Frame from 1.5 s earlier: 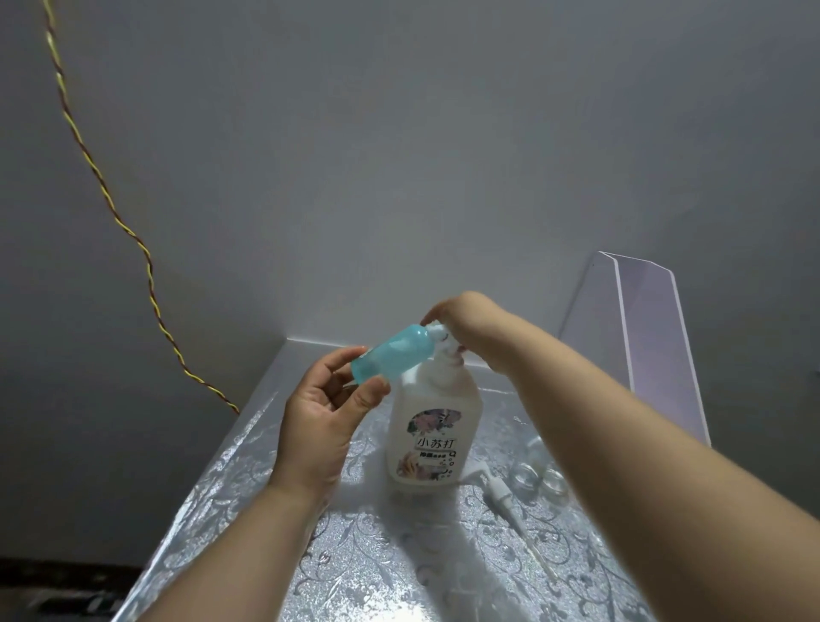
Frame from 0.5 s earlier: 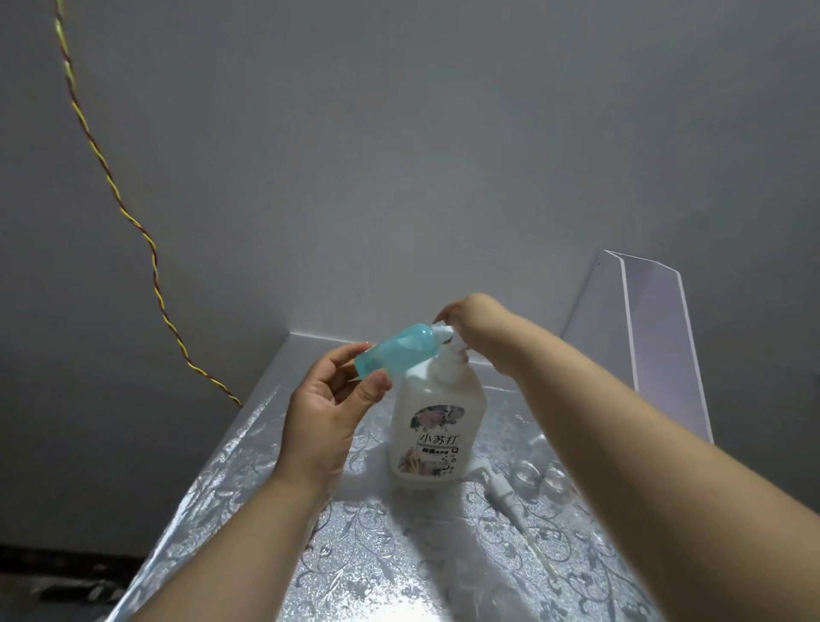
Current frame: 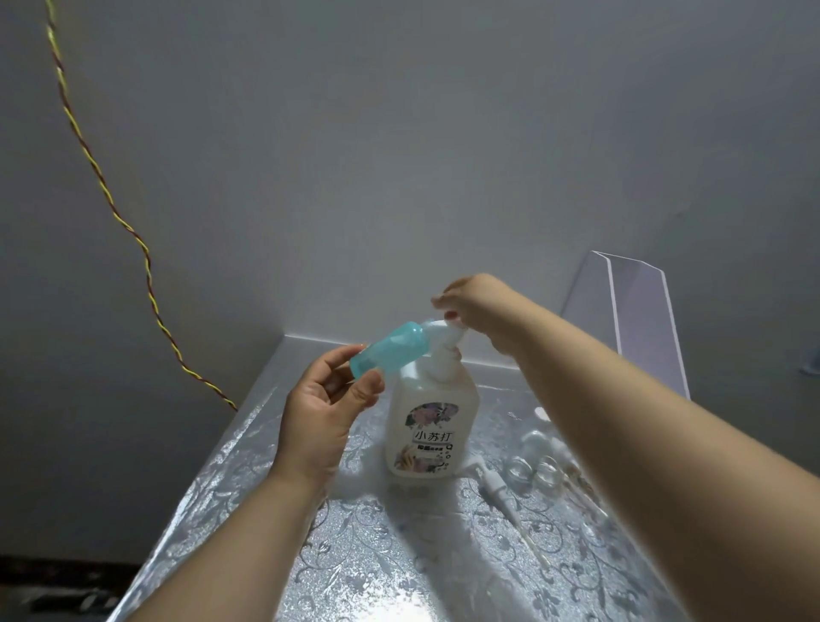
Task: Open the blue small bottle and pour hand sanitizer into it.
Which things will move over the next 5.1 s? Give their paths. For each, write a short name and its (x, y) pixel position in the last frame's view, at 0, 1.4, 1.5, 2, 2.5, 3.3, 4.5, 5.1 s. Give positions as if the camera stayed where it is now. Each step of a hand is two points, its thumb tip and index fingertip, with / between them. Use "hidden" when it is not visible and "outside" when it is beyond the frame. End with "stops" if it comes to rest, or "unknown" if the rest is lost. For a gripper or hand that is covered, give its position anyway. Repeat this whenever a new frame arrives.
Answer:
small blue bottle: (391, 350) (396, 358) (394, 359) (392, 356) (382, 348) (421, 371) (491, 414) (491, 410)
small white pump head with tube: (495, 486) (495, 486) (495, 486) (495, 486) (495, 486) (492, 482) (622, 282) (566, 331)
left hand: (378, 378)/(364, 348) (389, 388)/(374, 360) (388, 388)/(371, 360) (380, 392)/(377, 364) (365, 383)/(383, 364) (409, 431)/(436, 401) (501, 482)/(485, 429) (498, 475)/(493, 427)
right hand: (440, 303)/(442, 307) (443, 336)/(433, 317) (445, 335)/(432, 313) (455, 279)/(437, 304) (472, 282)/(459, 304) (491, 468)/(512, 473) (578, 264)/(585, 296) (520, 328)/(527, 327)

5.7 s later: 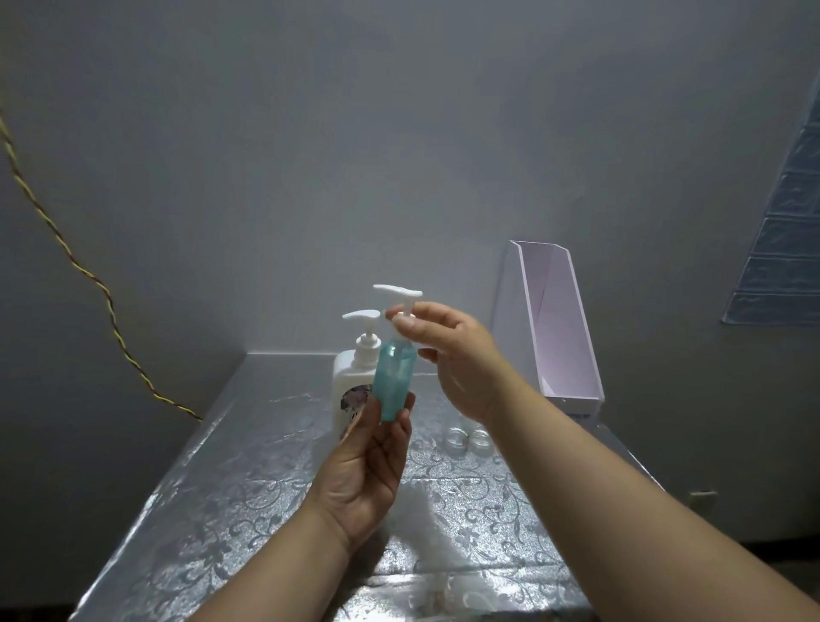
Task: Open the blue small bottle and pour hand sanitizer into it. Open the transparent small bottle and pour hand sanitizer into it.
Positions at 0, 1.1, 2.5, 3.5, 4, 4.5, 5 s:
small blue bottle: (393, 377) (391, 373) (417, 377) (429, 373) (432, 394) stops
small white pump head with tube: (402, 312) (397, 311) (431, 317) (429, 339) (436, 355) stops
small transparent bottle: (462, 406) (462, 406) (462, 406) (462, 406) (462, 406) (443, 395) (423, 386)
small white screw cap: (464, 386) (464, 386) (464, 386) (464, 386) (464, 386) (462, 362) (446, 347)
left hand: (381, 419)/(409, 394) (378, 418)/(407, 393) (404, 414)/(431, 394) (429, 404)/(440, 420) (428, 397)/(442, 415) (459, 424)/(429, 385) (442, 401)/(420, 371)
right hand: (388, 326)/(386, 320) (376, 332)/(379, 307) (415, 334)/(407, 328) (415, 352)/(426, 350) (445, 354)/(449, 350) (440, 361)/(459, 367) (424, 350)/(428, 349)

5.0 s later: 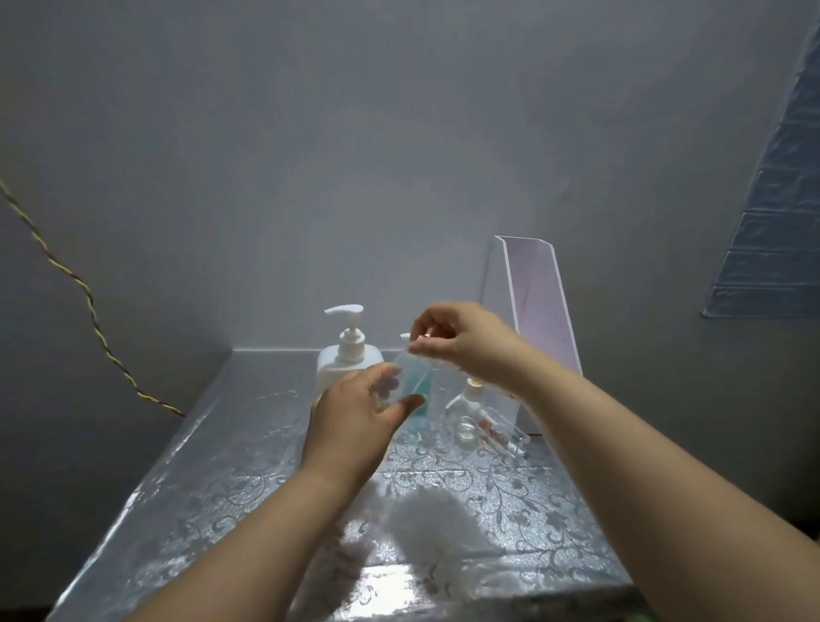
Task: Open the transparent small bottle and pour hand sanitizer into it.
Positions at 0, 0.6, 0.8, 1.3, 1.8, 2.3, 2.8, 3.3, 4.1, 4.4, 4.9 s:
small transparent bottle: (405, 380) (387, 381) (387, 382) (376, 383) (331, 357) (283, 343) (299, 341) (295, 335) (295, 340) (294, 333) (295, 339)
small white screw cap: (427, 341) (417, 345) (416, 345) (423, 340) (418, 444) (413, 450) stops
left hand: (424, 395)/(403, 365) (409, 399)/(387, 360) (408, 404)/(386, 364) (394, 405)/(374, 366) (354, 388)/(331, 355) (307, 360)/(284, 336) (316, 365)/(291, 326) (298, 363)/(275, 333) (293, 370)/(275, 341) stops
right hand: (406, 344)/(410, 343) (402, 354)/(394, 335) (401, 353)/(395, 344) (424, 349)/(410, 336) (417, 445)/(414, 434) (396, 303)/(385, 305) (343, 293)/(339, 300) (339, 285)/(336, 289) (346, 313)/(346, 316) (336, 275)/(342, 298) (356, 316)/(354, 317)

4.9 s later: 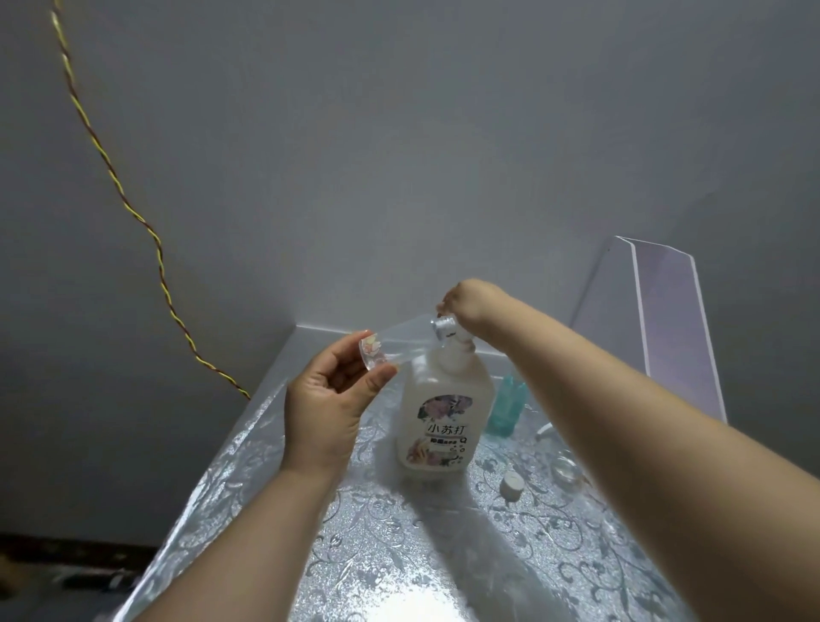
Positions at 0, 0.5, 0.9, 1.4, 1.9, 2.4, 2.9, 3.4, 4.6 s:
right hand: (453, 313)/(445, 312) (434, 280)/(436, 295) (438, 297)/(436, 302) (433, 285)/(438, 304) (445, 293)/(444, 307) (434, 262)/(445, 291) (441, 308)/(440, 311) (444, 262)/(443, 283) (463, 314)/(450, 314)

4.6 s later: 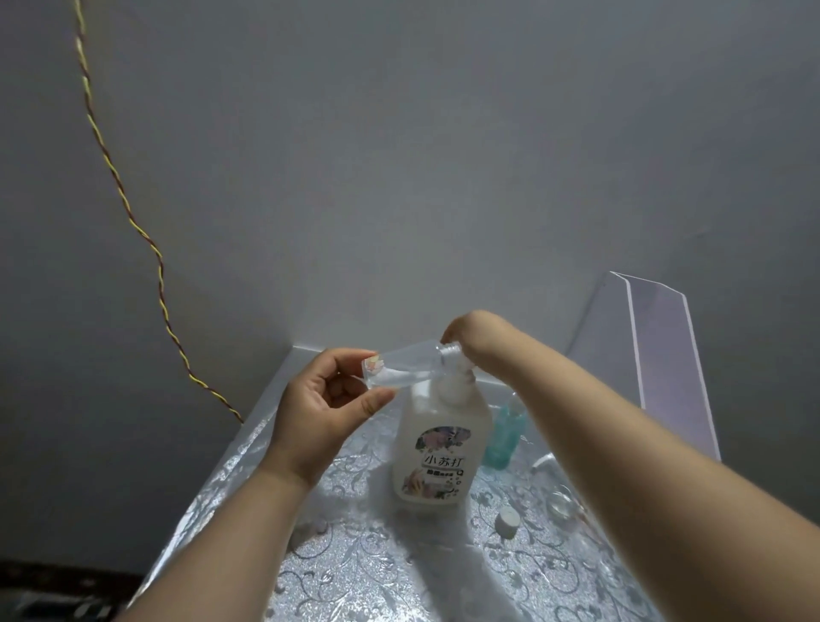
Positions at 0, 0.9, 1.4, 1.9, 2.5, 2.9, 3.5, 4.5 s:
right hand: (463, 344)/(450, 342) (456, 337)/(433, 339) (447, 294)/(441, 299) (453, 342)/(435, 340) (453, 328)/(434, 327) (453, 342)/(430, 341) (441, 288)/(448, 302) (453, 277)/(452, 295)

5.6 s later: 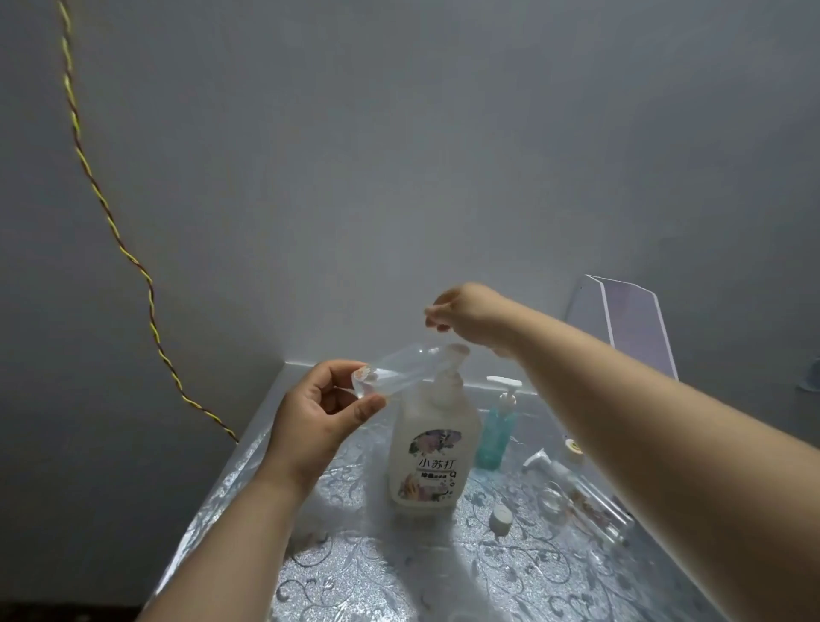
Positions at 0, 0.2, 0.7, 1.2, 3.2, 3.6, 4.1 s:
right hand: (430, 312)/(429, 326) (430, 340)/(425, 347) (423, 280)/(428, 320) (422, 337)/(414, 346) (433, 343)/(424, 346) (414, 282)/(418, 296) (426, 354)/(417, 358)

